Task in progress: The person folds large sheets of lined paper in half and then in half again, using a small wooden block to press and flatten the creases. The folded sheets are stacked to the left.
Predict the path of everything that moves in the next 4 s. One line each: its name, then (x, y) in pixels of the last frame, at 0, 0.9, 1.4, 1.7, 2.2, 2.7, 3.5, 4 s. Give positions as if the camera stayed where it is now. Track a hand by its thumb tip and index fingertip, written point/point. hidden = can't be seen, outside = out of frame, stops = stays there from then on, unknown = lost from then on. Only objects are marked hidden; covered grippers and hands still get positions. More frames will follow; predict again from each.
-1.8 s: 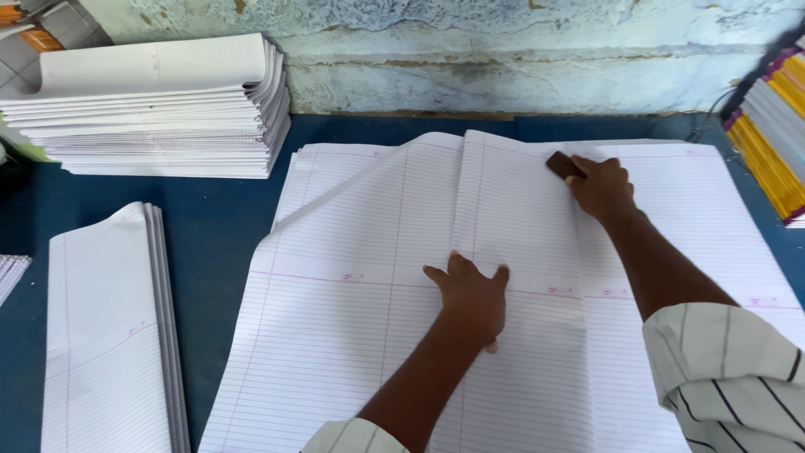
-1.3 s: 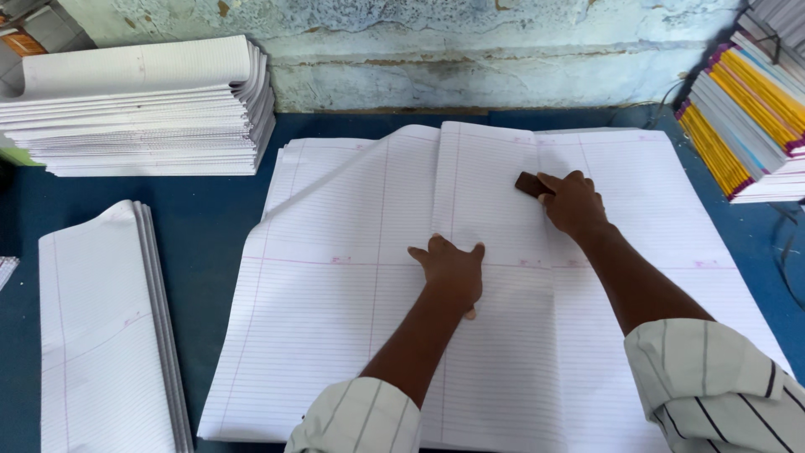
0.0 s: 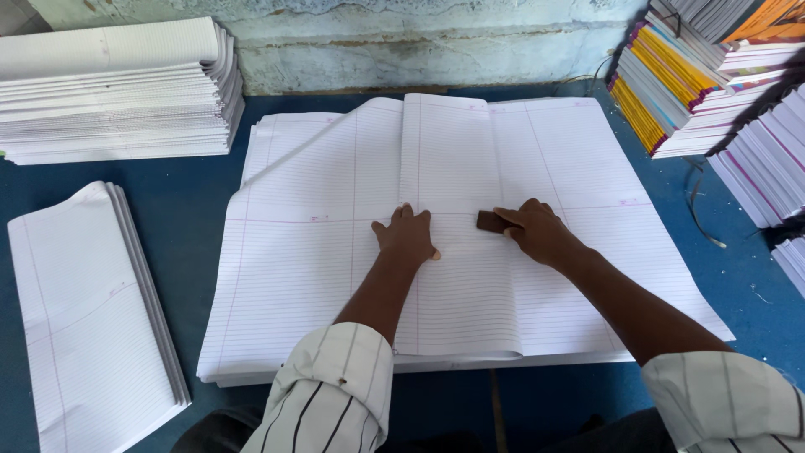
brown wooden block: (496, 223) (502, 280) (503, 295) (504, 310) (510, 339) (516, 347) (690, 255) (718, 326)
right hand: (508, 234)/(498, 212) (520, 290)/(501, 265) (519, 304)/(502, 279) (521, 317)/(499, 292) (529, 342)/(500, 319) (534, 346)/(506, 329) (690, 256)/(701, 231) (720, 312)/(731, 305)

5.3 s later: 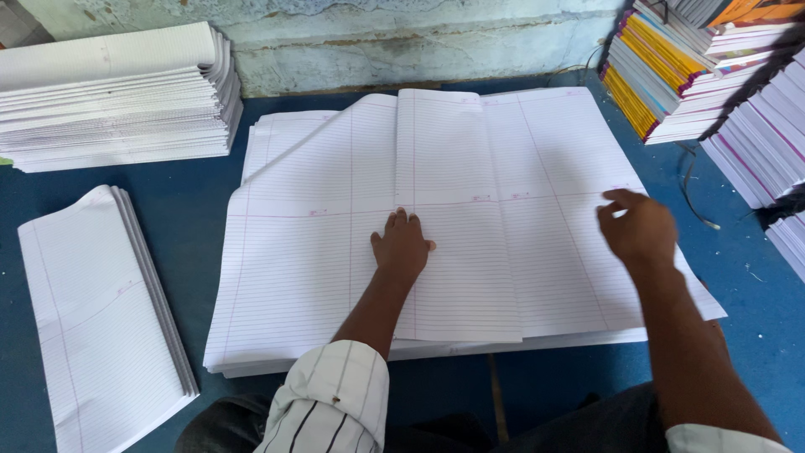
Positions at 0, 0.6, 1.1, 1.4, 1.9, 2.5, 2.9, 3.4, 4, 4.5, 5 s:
folded lined paper sheets: (450, 205) (449, 207) (448, 204) (448, 198) (450, 199) (441, 200) (393, 181) (275, 185) (132, 231) (70, 290) (98, 305)
left hand: (432, 243)/(411, 216) (431, 245)/(411, 217) (429, 244)/(404, 216) (415, 236)/(380, 229) (414, 241)/(404, 249) (401, 245)/(397, 240) (346, 234)/(346, 226) (219, 248)/(222, 237) (64, 310)/(65, 303) (12, 366)/(13, 357) (52, 374)/(47, 371)
right hand: (600, 210)/(604, 195) (490, 249)/(514, 236) (480, 237)/(493, 231) (487, 234)/(492, 226) (489, 236)/(490, 231) (471, 245)/(485, 230) (422, 233)/(440, 213) (301, 240)/(319, 216) (159, 292)/(179, 251) (108, 348)/(124, 297) (130, 359)/(143, 310)

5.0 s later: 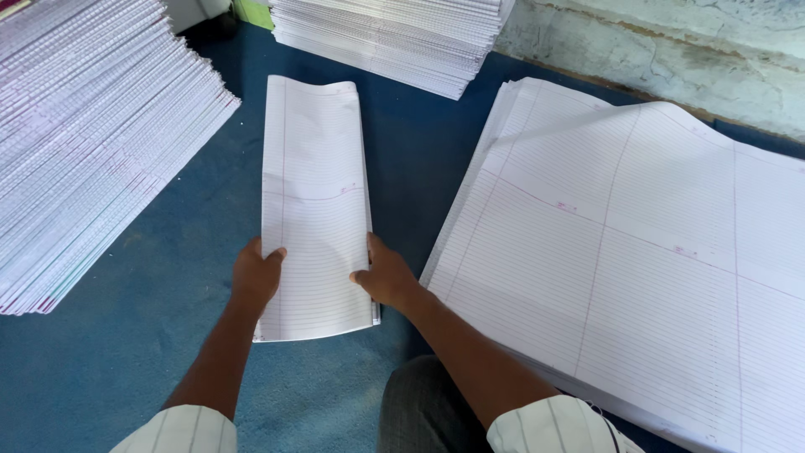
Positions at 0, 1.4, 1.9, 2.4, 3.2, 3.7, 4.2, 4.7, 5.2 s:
left hand: (281, 250)/(274, 244) (290, 255)/(278, 247) (319, 226)/(324, 208) (456, 232)/(474, 221) (673, 355)/(684, 335) (702, 398)/(704, 380) outside/(773, 430) outside outside/(799, 450)
right hand: (352, 275)/(368, 234) (361, 273)/(380, 240) (414, 228)/(417, 203) (551, 242)/(552, 220) (737, 356)/(737, 338) outside outside outside outside

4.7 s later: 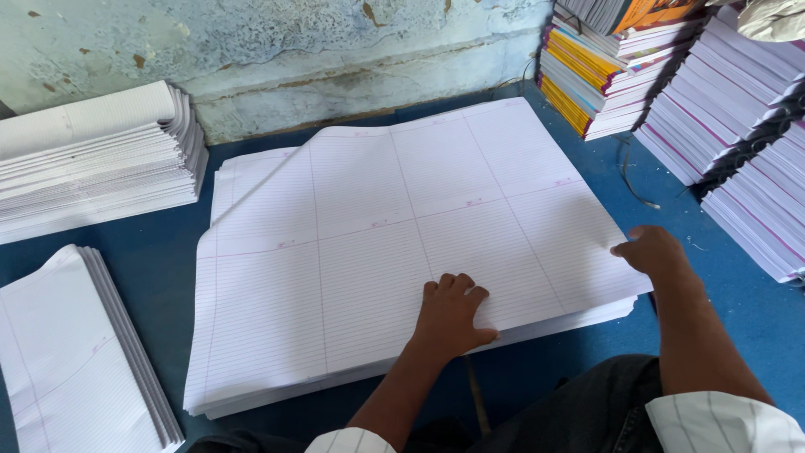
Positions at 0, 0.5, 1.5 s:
left hand: (493, 341)/(482, 296) (494, 338)/(482, 294) (553, 338)/(533, 295)
right hand: (616, 251)/(634, 237) (626, 257)/(647, 257) (634, 256)/(643, 250)

